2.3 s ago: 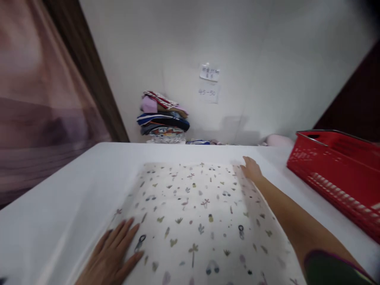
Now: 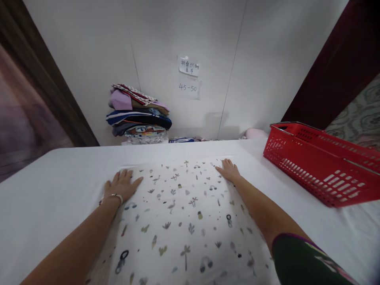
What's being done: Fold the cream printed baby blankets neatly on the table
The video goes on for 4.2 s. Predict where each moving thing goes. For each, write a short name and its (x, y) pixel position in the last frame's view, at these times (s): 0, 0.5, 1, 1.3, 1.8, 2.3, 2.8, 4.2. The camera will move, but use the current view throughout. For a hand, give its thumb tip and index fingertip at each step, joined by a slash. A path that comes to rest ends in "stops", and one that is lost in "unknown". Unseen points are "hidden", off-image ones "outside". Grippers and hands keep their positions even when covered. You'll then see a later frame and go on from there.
cream printed baby blanket: (183, 203) (184, 204) (185, 205) (183, 209) (184, 218) (185, 224) (187, 218) (184, 229)
left hand: (141, 178)/(131, 171) (141, 178)/(131, 171) (135, 207)/(134, 190) (132, 228)/(130, 206) (114, 283)/(116, 245) outside/(100, 272) (146, 241)/(141, 217) outside
right hand: (217, 168)/(223, 162) (219, 166)/(224, 161) (227, 210)/(228, 191) (234, 211)/(238, 194) (253, 239)/(253, 216) (259, 248)/(256, 223) (208, 217)/(211, 197) (278, 250)/(269, 227)

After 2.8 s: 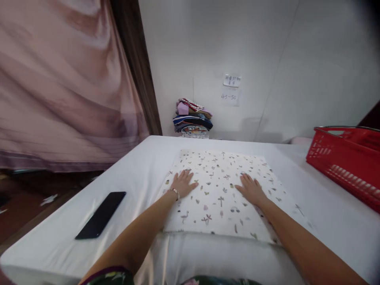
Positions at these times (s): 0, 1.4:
left hand: (197, 182)/(193, 172) (150, 211)/(157, 202)
right hand: (236, 184)/(240, 175) (297, 225)/(293, 210)

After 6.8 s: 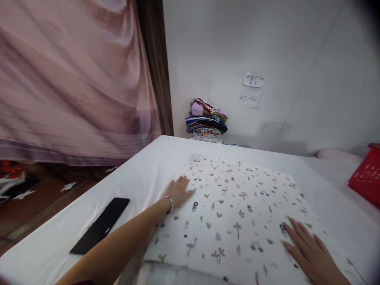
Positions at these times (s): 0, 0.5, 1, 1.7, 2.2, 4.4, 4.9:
cream printed baby blanket: (236, 197) (235, 197) (233, 197) (233, 197) (234, 198) (243, 213) (243, 217)
left hand: (193, 191)/(189, 181) (209, 163)/(203, 157) (206, 161)/(200, 155) (206, 161)/(199, 156) unknown
right hand: (289, 250)/(284, 227) (249, 173)/(252, 168) (266, 172)/(272, 170) (257, 169)/(262, 164) (227, 164)/(230, 159) outside/(305, 267) outside/(246, 281)

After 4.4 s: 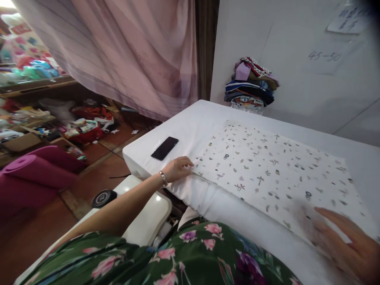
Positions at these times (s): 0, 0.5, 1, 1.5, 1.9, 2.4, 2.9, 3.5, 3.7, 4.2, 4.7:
left hand: (191, 171)/(194, 167) (196, 173)/(198, 171) (197, 172)/(198, 172) (197, 173)/(199, 174) (199, 179)/(203, 178) (200, 174)/(202, 175) (201, 171)/(202, 173) (205, 171)/(204, 171) (205, 169)/(204, 170) (203, 171)/(204, 172) (204, 178)/(206, 178)
right hand: (319, 230)/(313, 215) (258, 213)/(255, 203) (243, 196)/(237, 190) (244, 198)/(237, 193) (247, 199)/(237, 197) (240, 197)/(237, 195) (244, 196)/(236, 192) (241, 195)/(235, 186) (245, 194)/(237, 185) (242, 196)/(237, 193) (241, 197)/(236, 196)

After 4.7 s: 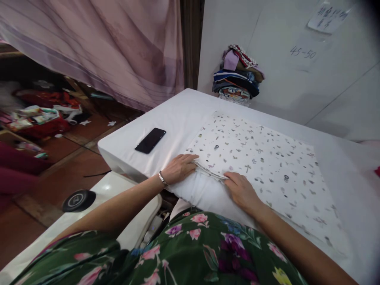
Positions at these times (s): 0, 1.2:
right hand: (231, 185)/(225, 185) (223, 184)/(219, 184)

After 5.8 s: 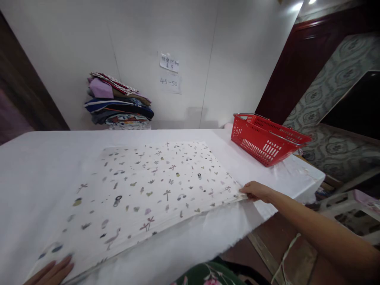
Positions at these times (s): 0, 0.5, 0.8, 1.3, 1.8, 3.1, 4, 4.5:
right hand: (237, 192)/(244, 194) (241, 197)/(239, 191) (242, 194)/(242, 194) (214, 198)/(211, 185) (219, 182)/(218, 175) (191, 147)/(195, 143) (230, 181)/(231, 183) (232, 184)/(229, 184)

